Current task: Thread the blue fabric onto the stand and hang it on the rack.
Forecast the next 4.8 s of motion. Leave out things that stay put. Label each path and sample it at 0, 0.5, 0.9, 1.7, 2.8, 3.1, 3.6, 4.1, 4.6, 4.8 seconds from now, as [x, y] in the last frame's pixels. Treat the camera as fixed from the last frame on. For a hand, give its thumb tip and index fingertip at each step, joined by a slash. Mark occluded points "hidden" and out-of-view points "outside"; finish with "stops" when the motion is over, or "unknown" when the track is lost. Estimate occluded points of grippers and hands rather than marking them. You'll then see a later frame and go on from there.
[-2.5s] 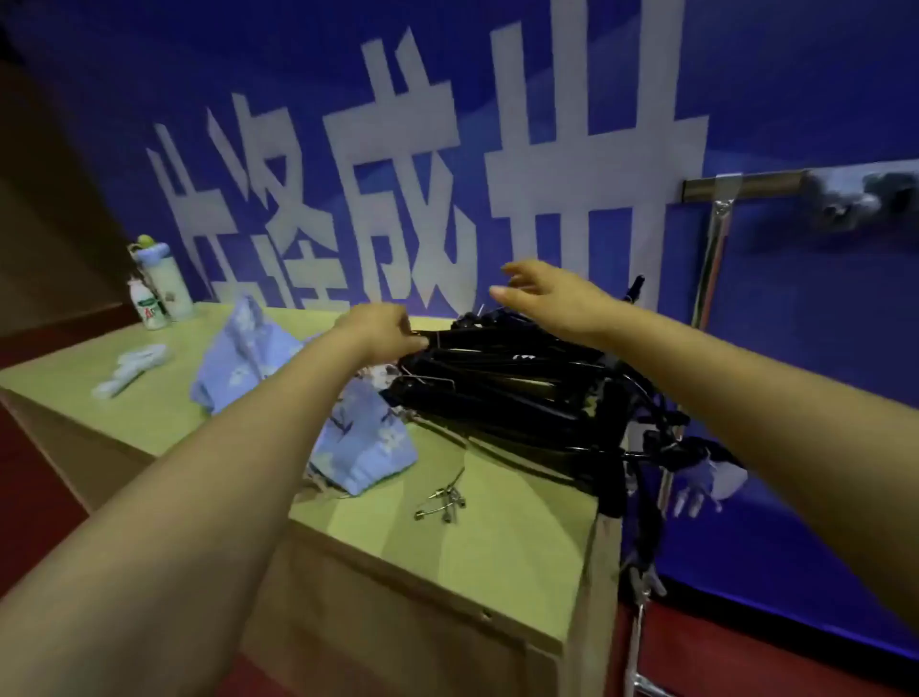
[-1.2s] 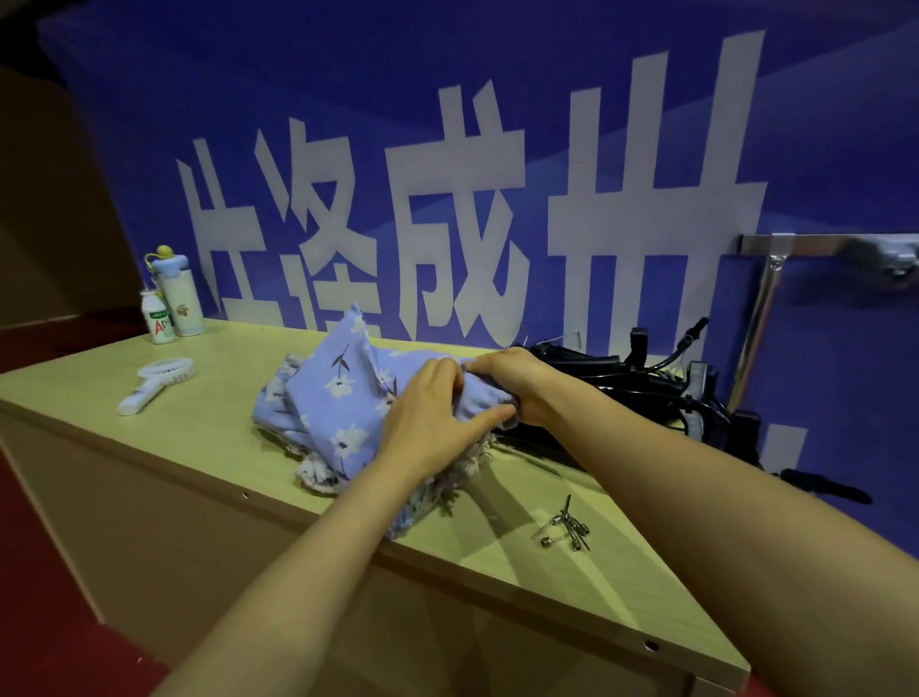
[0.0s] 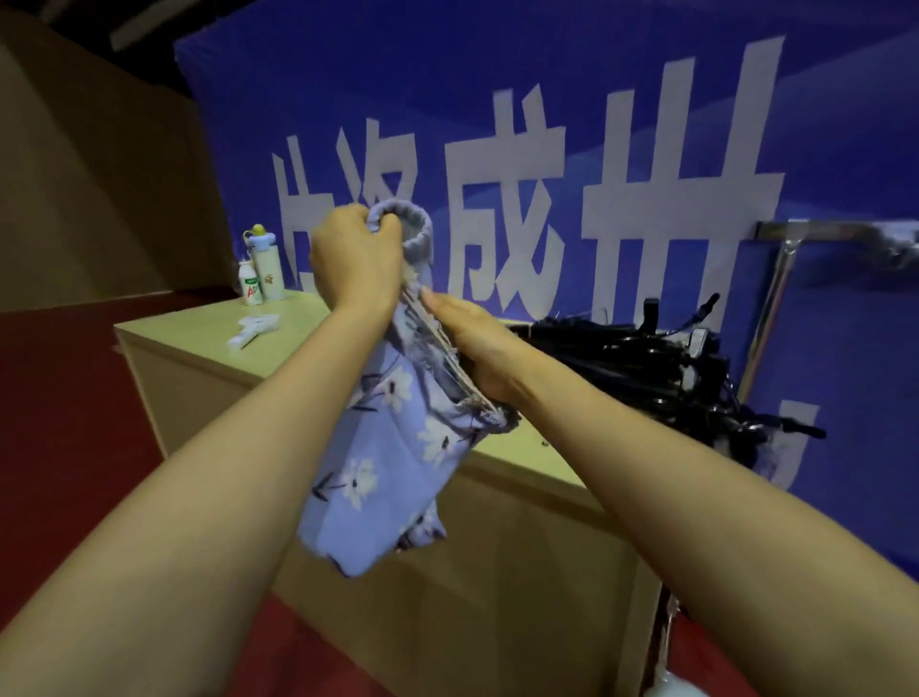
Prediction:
blue floral drawstring bag: [395, 424] [446, 530] [462, 568] [479, 541] [471, 543] [469, 544] [426, 567] [484, 518] stops
small metal inflation needle: hidden hidden hidden hidden [557, 436] [503, 431] hidden hidden hidden hidden
left hand: [371, 212]/[378, 246] [374, 450]/[398, 452] [428, 447]/[471, 427] [471, 440]/[515, 409] [453, 441]/[495, 406] [445, 442]/[487, 406] [412, 458]/[455, 418] [466, 412]/[506, 376] stops
right hand: [412, 292]/[392, 315] [479, 423]/[500, 447] [509, 449]/[525, 458] [564, 436]/[585, 444] [567, 428]/[573, 437] [503, 429]/[509, 434] [453, 477]/[470, 497] [542, 373]/[550, 366] [612, 404]/[608, 376] [617, 404]/[614, 377]

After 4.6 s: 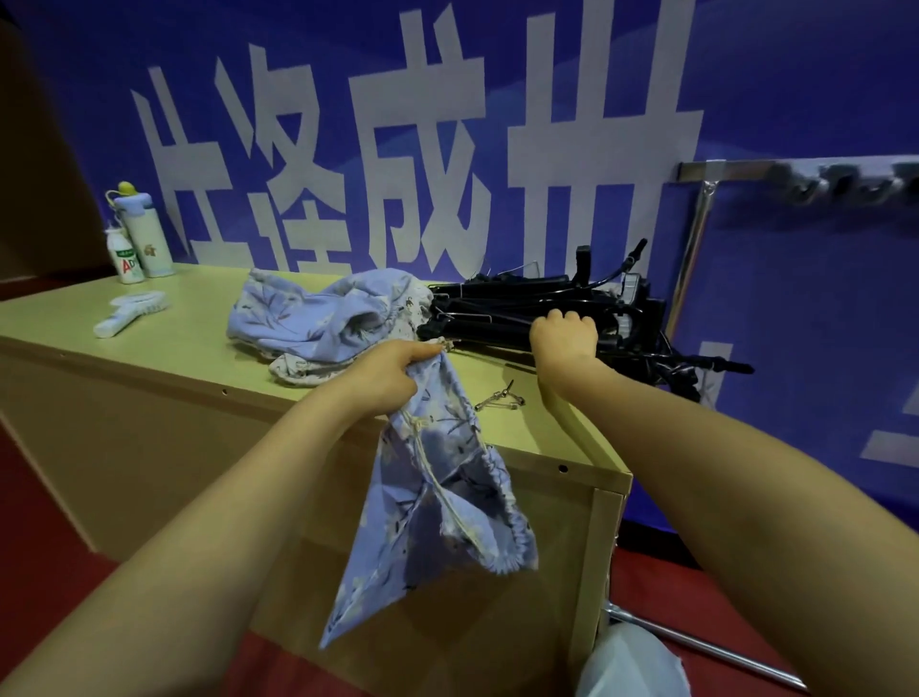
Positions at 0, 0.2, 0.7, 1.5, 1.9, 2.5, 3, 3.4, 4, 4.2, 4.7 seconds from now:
blue floral drawstring bag: [431, 489] [430, 492] [417, 492] [306, 513] [364, 512] [457, 547] [603, 531] [686, 489] [708, 471] [720, 475] [761, 412]
black hand pump (stand): [553, 338] [557, 338] [585, 300] [506, 407] [489, 420] [537, 416] [713, 355] [802, 310] [783, 325] [783, 315] [763, 278]
left hand: [399, 378]/[440, 338] [399, 380]/[439, 340] [386, 378]/[425, 333] [284, 399]/[312, 380] [368, 429]/[398, 373] [578, 419]/[560, 392] [733, 328]/[676, 324] [813, 285]/[770, 298] [778, 320]/[760, 340] [774, 318]/[773, 339] [785, 277]/[764, 305]
right hand: [553, 358]/[547, 330] [558, 358]/[553, 330] [592, 312]/[583, 281] [548, 409]/[503, 362] [463, 469]/[453, 465] [513, 502]/[513, 488] [661, 451]/[618, 394] [811, 457]/[878, 472] [872, 305]/[851, 331] [810, 277]/[793, 288] [808, 234]/[787, 233]

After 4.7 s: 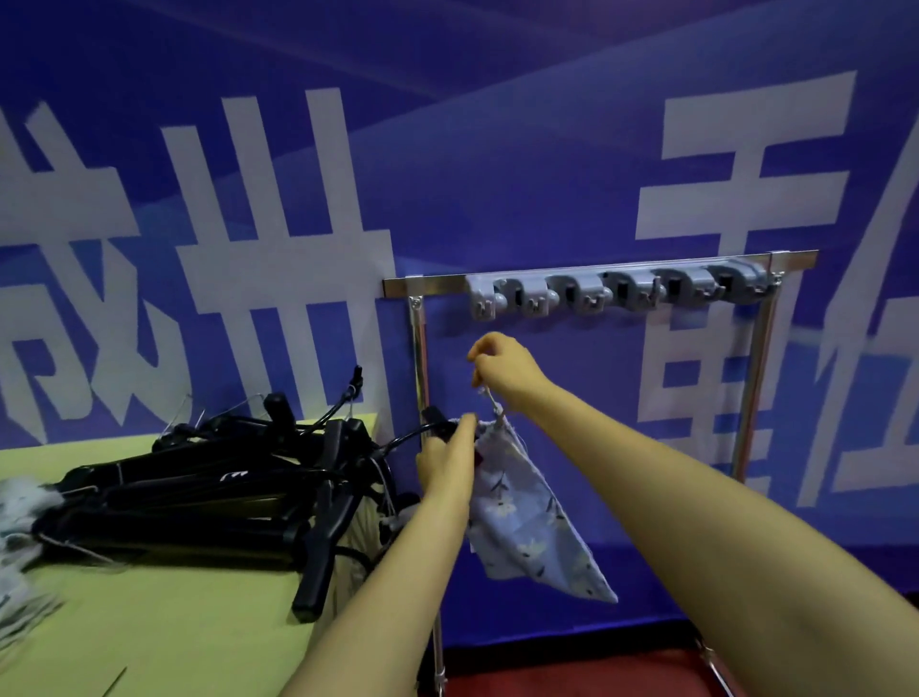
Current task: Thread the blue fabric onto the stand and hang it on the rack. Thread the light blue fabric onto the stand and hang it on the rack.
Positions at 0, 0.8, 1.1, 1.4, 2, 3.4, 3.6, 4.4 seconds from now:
blue floral drawstring bag: [520, 517] [518, 467] [516, 450] [499, 467] [519, 443] stops
black hand pump (stand): [442, 431] [465, 371] [472, 379] [467, 404] [448, 459] [452, 470] stops
left hand: [474, 413]/[470, 438] [450, 343]/[455, 356] [455, 355]/[465, 366] [453, 376]/[461, 387] [435, 443]/[426, 445] outside outside outside
right hand: [487, 362]/[470, 362] [493, 288]/[489, 283] [497, 286]/[499, 284] [497, 323]/[495, 322] [418, 390]/[424, 399] outside outside unknown

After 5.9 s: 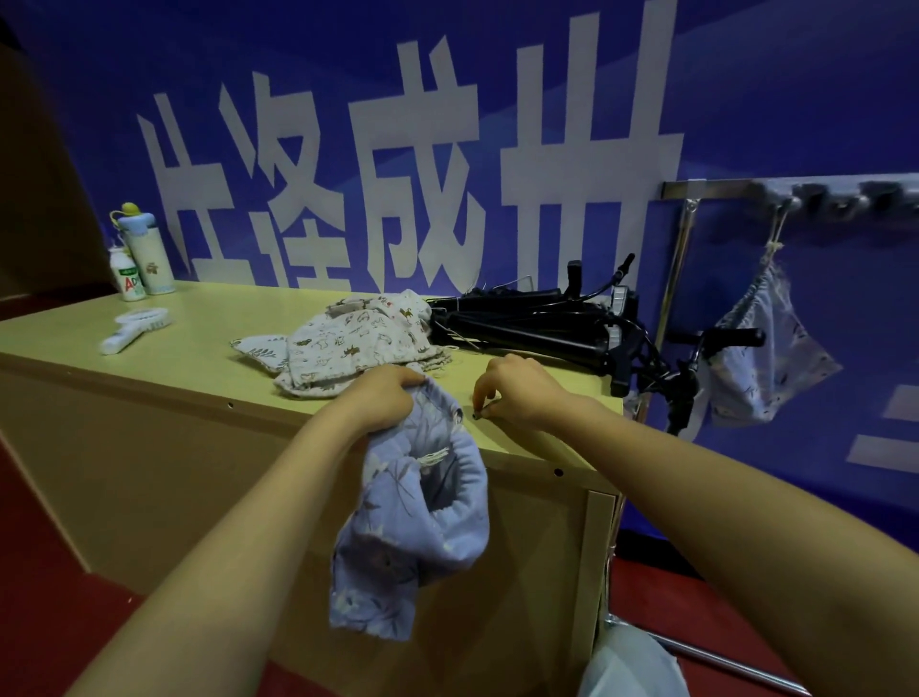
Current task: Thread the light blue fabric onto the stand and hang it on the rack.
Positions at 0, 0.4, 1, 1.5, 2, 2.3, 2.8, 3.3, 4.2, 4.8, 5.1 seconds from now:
light blue floral drawstring bag: [409, 503] [421, 494] [419, 491] [411, 504] [427, 469] [436, 461] [432, 457] [416, 449] [339, 442] [377, 420] [363, 435]
black hand pump (stand): [538, 345] [538, 345] [538, 345] [538, 345] [538, 345] [542, 341] [533, 337] [526, 288] [475, 305] [450, 300] [421, 272]
small metal inflation needle: hidden [467, 410] [466, 373] hidden hidden hidden hidden hidden hidden hidden hidden
left hand: [391, 393]/[427, 370] [391, 394]/[423, 376] [389, 392]/[421, 373] [386, 390]/[422, 366] [402, 361]/[434, 336] [421, 361]/[452, 339] [413, 358]/[441, 338] [379, 345]/[402, 321] [319, 335]/[335, 319] [399, 331]/[417, 306] [407, 323]/[385, 317]
right hand: [473, 407]/[474, 399] [471, 393]/[473, 386] [470, 369]/[473, 375] [413, 416]/[418, 411] [500, 325]/[508, 317] [549, 352]/[547, 332] [555, 352]/[552, 337] [546, 305]/[554, 282] [514, 306]/[500, 277] [458, 308]/[446, 295] [401, 296]/[386, 295]

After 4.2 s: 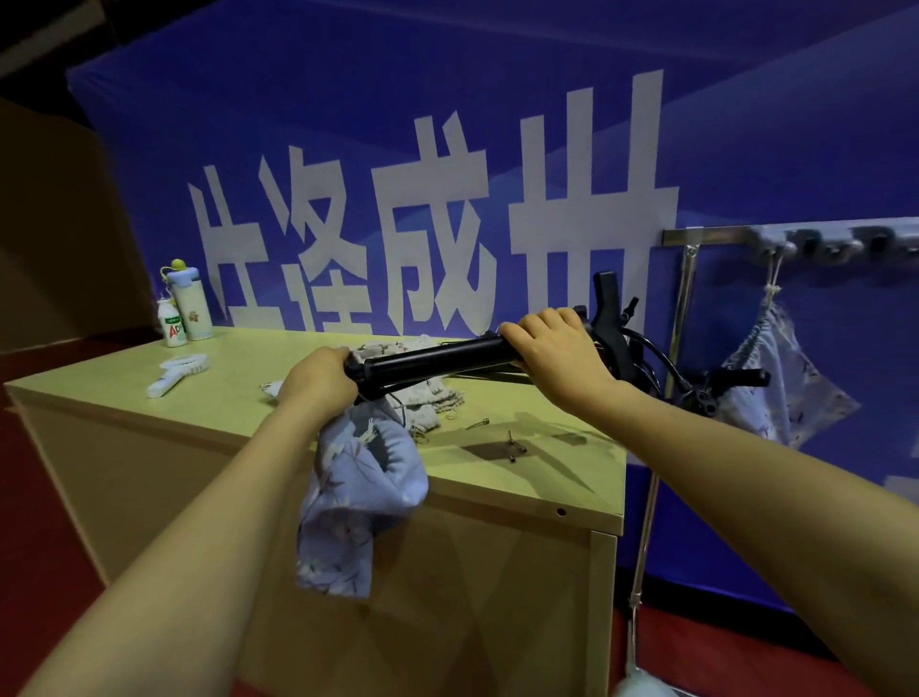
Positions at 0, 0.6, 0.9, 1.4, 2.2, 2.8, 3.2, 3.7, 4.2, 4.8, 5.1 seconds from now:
light blue floral drawstring bag: [356, 481] [391, 460] [378, 475] [327, 480] [709, 427] [845, 443] [799, 435] [795, 421] [813, 488] [775, 462] [797, 490]
black hand pump (stand): [481, 352] [458, 349] [431, 325] [369, 299] [737, 193] [847, 283] [765, 286] [751, 306] [806, 348] [726, 333] [733, 334]
left hand: [340, 382]/[355, 367] [411, 378]/[428, 353] [418, 371]/[399, 365] [373, 348]/[353, 334] [732, 256]/[698, 259] [838, 345]/[802, 317] [778, 332]/[737, 313] [758, 341]/[723, 334] [806, 397]/[797, 372] [737, 351]/[703, 345] [752, 351]/[720, 347]
right hand: [517, 353]/[504, 326] [464, 356]/[453, 345] [411, 348]/[399, 347] [354, 396]/[375, 380] [761, 271]/[756, 279] [855, 323]/[848, 316] [835, 375]/[820, 364] [856, 389]/[849, 390] [817, 350]/[821, 351] [847, 406]/[831, 392] [769, 399]/[767, 390]

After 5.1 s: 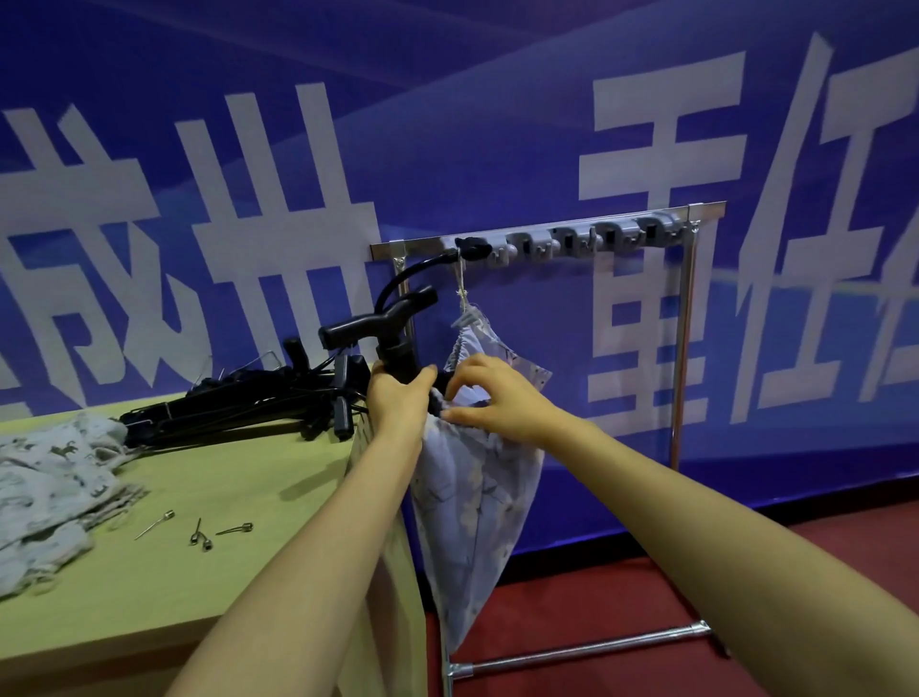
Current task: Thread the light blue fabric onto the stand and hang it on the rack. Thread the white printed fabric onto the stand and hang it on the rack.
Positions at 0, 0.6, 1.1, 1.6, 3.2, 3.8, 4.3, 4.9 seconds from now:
light blue floral drawstring bag: [471, 496] [491, 489] [533, 450] [575, 427] [525, 392] [523, 367] stops
black hand pump (stand): [398, 356] [444, 358] [498, 381] [507, 347] [494, 359] stops
left hand: [430, 365]/[409, 364] [485, 361]/[455, 362] [521, 406]/[508, 393] [534, 352]/[534, 342] [489, 363]/[493, 358] [397, 365]/[406, 361] [131, 436]/[130, 440] [31, 514]/[27, 514]
right hand: [444, 411]/[446, 400] [499, 369]/[506, 395] [550, 322]/[550, 332] [544, 273]/[535, 272] [510, 281]/[508, 278] [391, 338]/[385, 349] [190, 398]/[193, 419] [100, 461]/[114, 478]

